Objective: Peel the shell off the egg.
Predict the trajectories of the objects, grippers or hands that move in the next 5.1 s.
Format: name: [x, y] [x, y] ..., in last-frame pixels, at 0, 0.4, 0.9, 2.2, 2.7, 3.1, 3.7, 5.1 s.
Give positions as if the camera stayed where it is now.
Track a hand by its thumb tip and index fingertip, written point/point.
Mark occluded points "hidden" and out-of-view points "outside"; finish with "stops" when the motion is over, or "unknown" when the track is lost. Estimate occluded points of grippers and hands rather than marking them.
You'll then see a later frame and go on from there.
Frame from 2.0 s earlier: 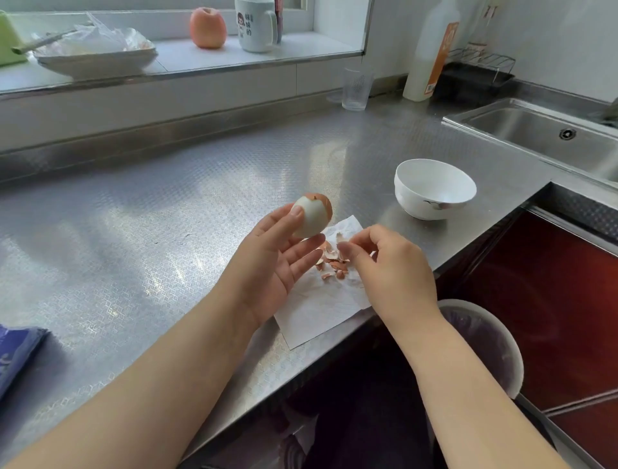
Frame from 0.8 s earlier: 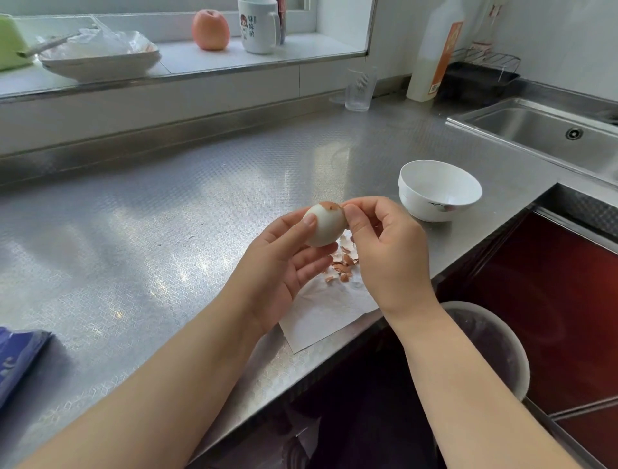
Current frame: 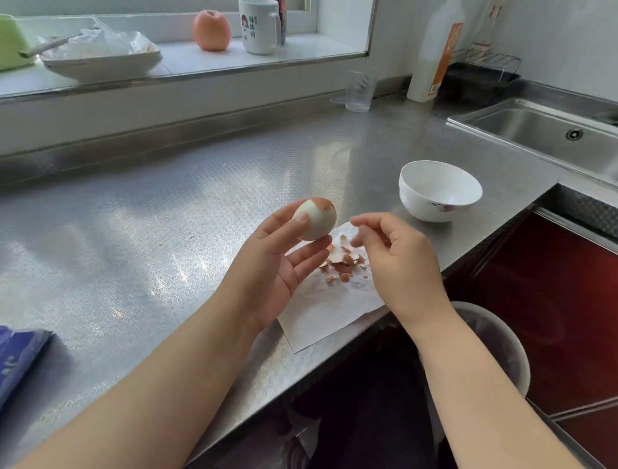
boiled egg: [316, 219] [320, 227] [325, 226] [311, 215] [313, 216] [326, 221] [332, 230] [324, 224]
left hand: [308, 215]/[313, 202] [327, 230]/[320, 207] [329, 228]/[326, 209] [303, 217]/[307, 202] [306, 219]/[309, 201] [325, 231]/[327, 203] [330, 235]/[340, 197] [325, 241]/[326, 192]
right hand: [362, 228]/[350, 219] [341, 221]/[336, 206] [347, 217]/[345, 212] [337, 243]/[339, 238] [343, 252]/[340, 244] [352, 220]/[349, 206] [357, 214]/[355, 213] [366, 222]/[354, 227]

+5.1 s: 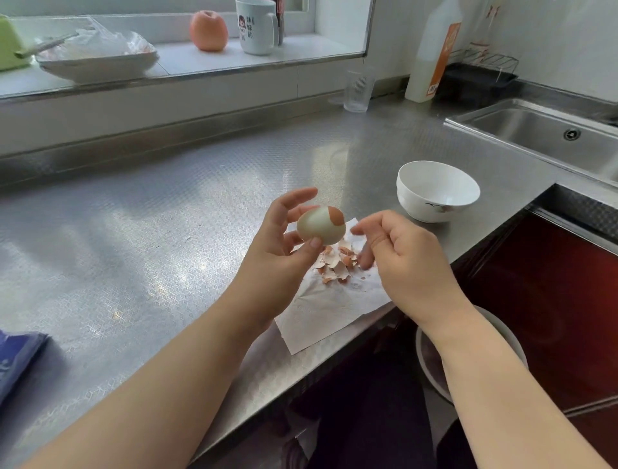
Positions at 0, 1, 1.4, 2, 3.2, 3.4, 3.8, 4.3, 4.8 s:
boiled egg: [322, 225] [331, 239] [322, 231] [321, 235] [325, 224] [331, 228] [328, 233] [308, 210] [293, 216]
left hand: [322, 242]/[323, 193] [332, 252]/[343, 220] [325, 242]/[331, 211] [325, 245]/[333, 213] [327, 245]/[330, 192] [331, 248]/[340, 199] [329, 250]/[339, 199] [297, 211]/[314, 203] [297, 217]/[324, 215]
right hand: [363, 223]/[351, 228] [351, 213]/[348, 221] [362, 218]/[356, 208] [341, 218]/[340, 218] [371, 223]/[354, 201] [343, 210]/[339, 201] [336, 213]/[336, 215] [358, 250]/[341, 231] [343, 209]/[330, 205]

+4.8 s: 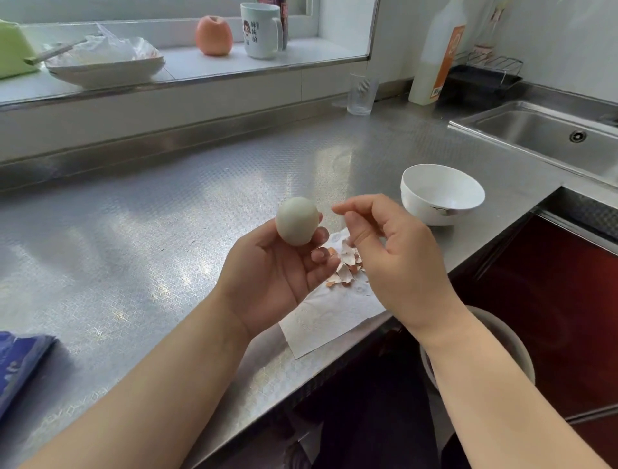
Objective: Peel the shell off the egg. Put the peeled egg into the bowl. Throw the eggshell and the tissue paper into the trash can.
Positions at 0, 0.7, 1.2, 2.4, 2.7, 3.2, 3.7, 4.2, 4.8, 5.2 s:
boiled egg: [297, 220] [321, 227] [322, 223] [367, 236] [438, 182] [432, 193] [427, 193] [422, 192] stops
brown eggshell pieces: [345, 267] [345, 267] [345, 267] [345, 267] [345, 267] [345, 267] [345, 267] [345, 267] [342, 268] [338, 277]
left hand: [302, 221]/[328, 220] [303, 212]/[342, 230] [305, 217]/[322, 213] [314, 231]/[328, 226] [321, 250]/[330, 230] [320, 240]/[328, 229] [324, 231]/[331, 236] [275, 252]/[260, 251] [250, 269]/[295, 264] [313, 274]/[300, 266]
right hand: [347, 213]/[334, 209] [341, 214]/[346, 217] [378, 206]/[352, 235] [381, 232]/[372, 221] [439, 176]/[452, 170] [426, 194]/[433, 181] [417, 195]/[411, 201] [387, 265]/[407, 261] [400, 269]/[363, 254] [346, 334]/[341, 265]

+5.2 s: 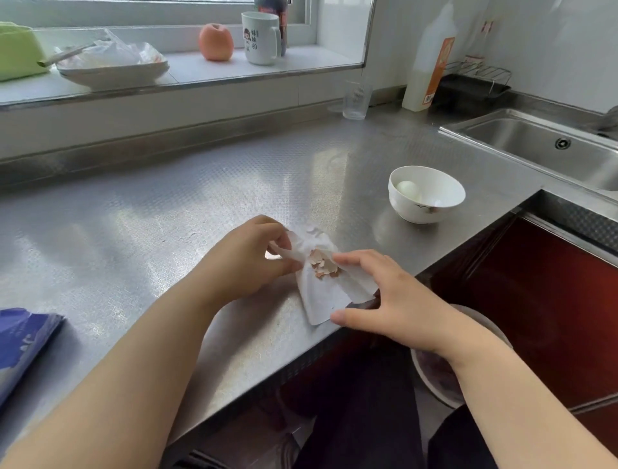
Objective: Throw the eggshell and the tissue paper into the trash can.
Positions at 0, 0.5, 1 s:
white tissue paper: [325, 283] [342, 275] [512, 319]
left hand: [304, 264]/[292, 256] [321, 267]/[320, 259] [487, 300]/[509, 310]
right hand: [331, 316]/[329, 255] [333, 279]/[350, 229] [466, 319]/[462, 284]

